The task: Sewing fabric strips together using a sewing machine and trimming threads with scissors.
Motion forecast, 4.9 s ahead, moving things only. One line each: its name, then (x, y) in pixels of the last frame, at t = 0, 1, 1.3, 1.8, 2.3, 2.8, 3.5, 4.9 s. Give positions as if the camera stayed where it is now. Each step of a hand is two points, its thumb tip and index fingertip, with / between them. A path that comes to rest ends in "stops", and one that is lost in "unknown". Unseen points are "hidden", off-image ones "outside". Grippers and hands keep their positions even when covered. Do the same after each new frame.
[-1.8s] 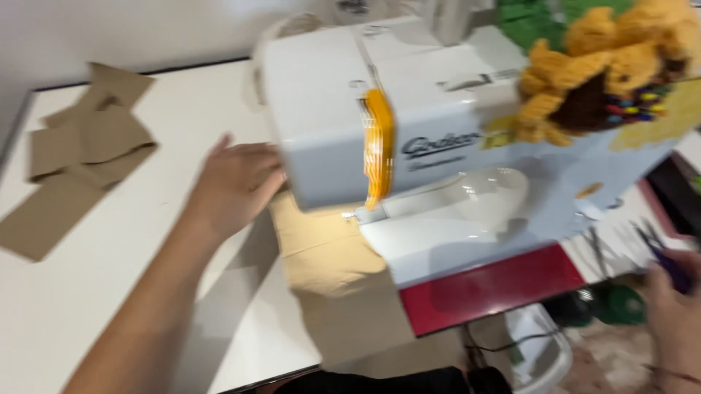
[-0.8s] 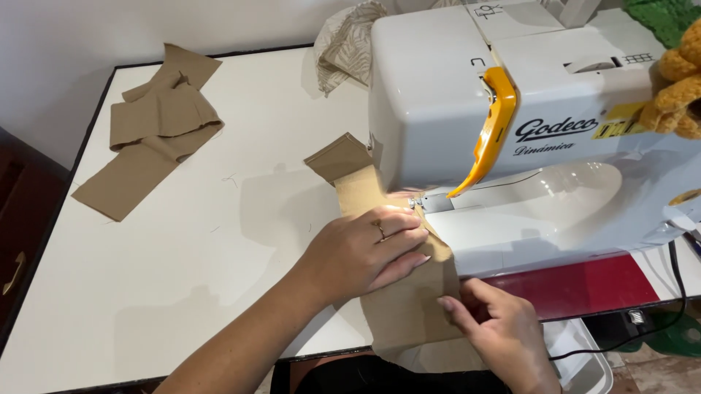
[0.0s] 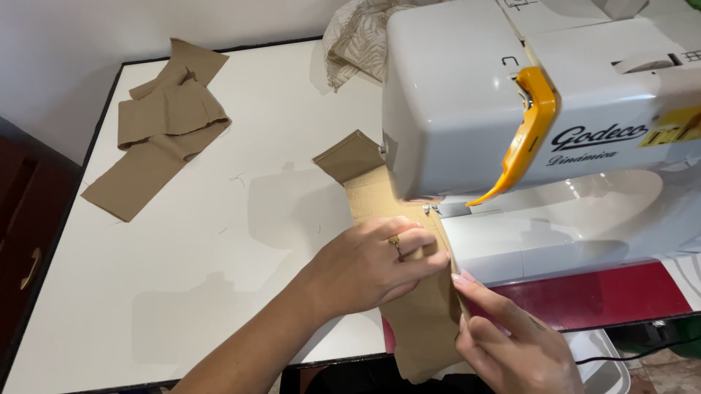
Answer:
tan fabric strip: (411, 282) (409, 278) (410, 288) (409, 282) (412, 284) (410, 281) (402, 260) (406, 252)
left hand: (424, 255)/(438, 258) (430, 271)/(446, 260) (445, 255)/(457, 254) (460, 261)/(462, 263) (450, 241)/(459, 258) (428, 252)/(425, 232) (422, 276)/(432, 267) (420, 269)/(443, 255)
right hand: (470, 314)/(470, 318) (464, 316)/(479, 334) (470, 317)/(482, 336) (471, 322)/(496, 344) (469, 283)/(467, 287) (458, 285)/(464, 293) (457, 305)/(449, 287) (438, 319)/(451, 308)

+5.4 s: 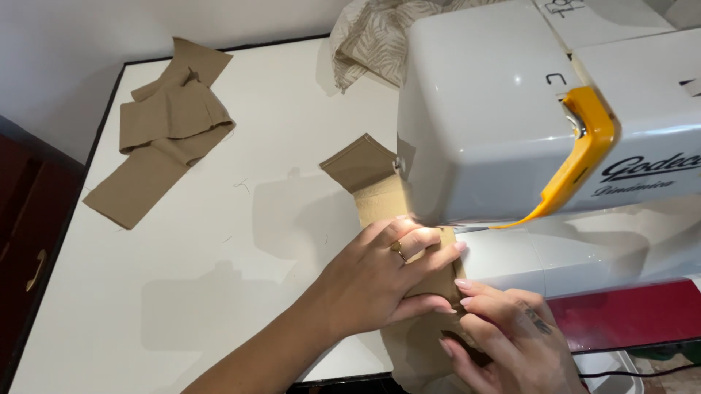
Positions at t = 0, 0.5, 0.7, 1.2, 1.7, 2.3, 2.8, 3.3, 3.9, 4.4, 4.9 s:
tan fabric strip: (425, 279) (419, 262) (420, 259) (419, 259) (419, 267) (416, 256) (412, 247) (410, 242) (408, 226) (416, 247) (435, 272)
left hand: (450, 309)/(458, 245) (441, 309)/(455, 265) (443, 308)/(459, 263) (442, 305)/(456, 259) (424, 287)/(430, 253) (415, 266)/(413, 245) (407, 251)/(408, 232) (407, 246)/(408, 217) (405, 269)/(435, 272) (435, 333)/(459, 320) (417, 328)/(438, 323)
right hand: (447, 338)/(461, 328) (443, 329)/(455, 321) (446, 327)/(459, 319) (462, 321)/(473, 308) (454, 309)/(466, 297) (447, 298)/(467, 281) (438, 292)/(463, 274) (431, 296)/(471, 276) (454, 301)/(463, 262) unknown

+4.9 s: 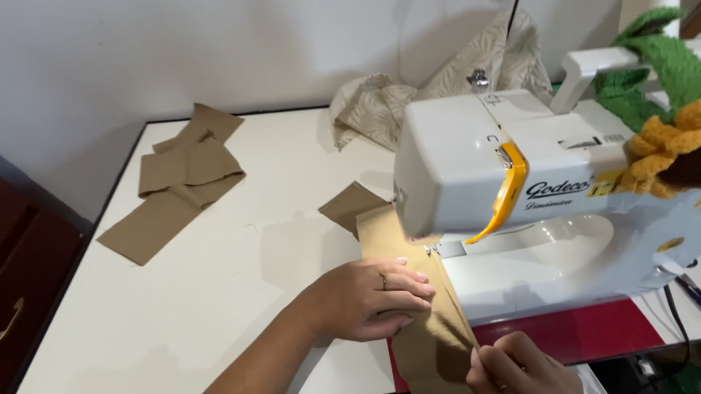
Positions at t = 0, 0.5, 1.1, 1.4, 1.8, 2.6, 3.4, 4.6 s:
tan fabric strip: (422, 271) (420, 271) (413, 266) (412, 268) (417, 279) (418, 287) (418, 292) (413, 276)
left hand: (410, 317)/(427, 310) (409, 331)/(421, 316) (429, 299)/(448, 285) (426, 306)/(442, 297) (430, 297)/(439, 277) (430, 301)/(440, 284) (430, 306)/(445, 265) (430, 293)/(447, 272)
right hand: (491, 346)/(492, 372) (458, 337)/(449, 341) (464, 331)/(467, 348) (464, 330)/(465, 347) (464, 338)/(470, 358) (460, 344)/(468, 354) (453, 346)/(472, 356) (442, 333)/(459, 333)

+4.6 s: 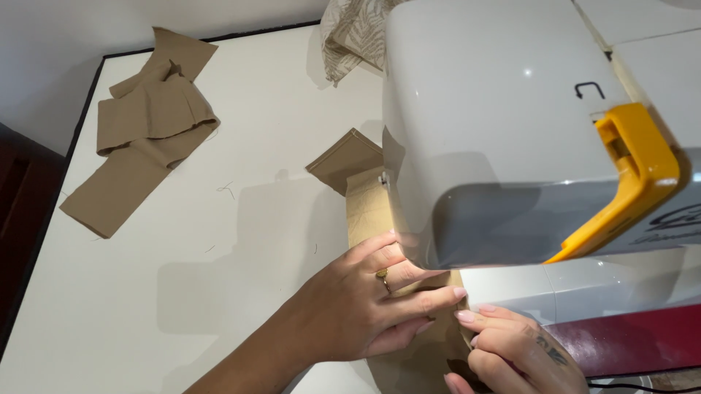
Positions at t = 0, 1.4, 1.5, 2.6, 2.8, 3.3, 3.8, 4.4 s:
tan fabric strip: (414, 287) (402, 266) (401, 265) (410, 270) (410, 269) (402, 256) (388, 254) (392, 217)
left hand: (435, 313)/(461, 293) (421, 288)/(420, 275) (419, 289)/(419, 274) (402, 280)/(405, 261) (398, 278)/(405, 252) (389, 255)/(399, 214) (307, 209)/(358, 181) (352, 94)/(316, 29)
right hand: (448, 371)/(472, 366) (441, 335)/(464, 330) (441, 333)/(460, 327) (436, 316)/(458, 291) (436, 319)/(454, 289) (447, 312)/(449, 291) (453, 311)/(449, 282) (457, 322)/(446, 302)

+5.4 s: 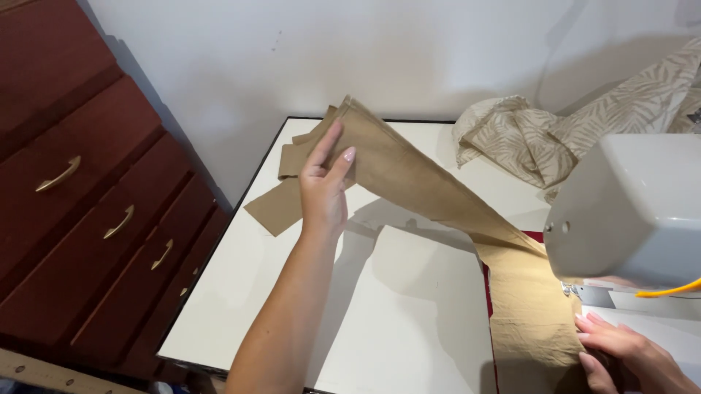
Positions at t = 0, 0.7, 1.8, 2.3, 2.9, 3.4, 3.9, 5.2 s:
tan fabric strip: (515, 260) (510, 260) (529, 293) (532, 321) (519, 315) (538, 293) (526, 280) (519, 275)
left hand: (351, 151)/(337, 124) (325, 152)/(330, 138) (383, 125)/(379, 130) (492, 343)/(467, 355) outside (606, 376)/(580, 336) (588, 342)/(594, 314) (580, 357)/(581, 312)
right hand: (588, 348)/(579, 336) (584, 348)/(575, 336) outside outside outside outside outside/(607, 384) outside

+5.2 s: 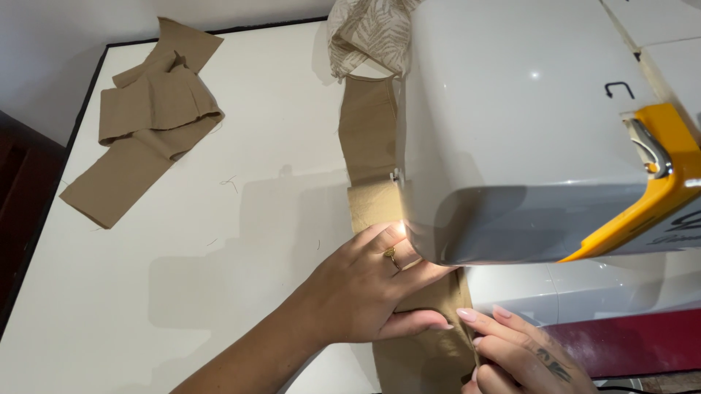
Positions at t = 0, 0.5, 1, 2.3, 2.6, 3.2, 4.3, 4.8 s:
left hand: (446, 322)/(450, 262) (444, 319)/(454, 278) (444, 324)/(451, 264) (444, 324)/(455, 279) (442, 320)/(451, 278) (437, 304)/(432, 275) (437, 298)/(418, 274) (423, 283)/(415, 270)
right hand: (467, 373)/(483, 386) (465, 370)/outside (454, 373)/outside (456, 362)/outside (456, 357)/(475, 384) (458, 343)/(476, 367) (450, 332)/(464, 331) (444, 317)/(464, 310)

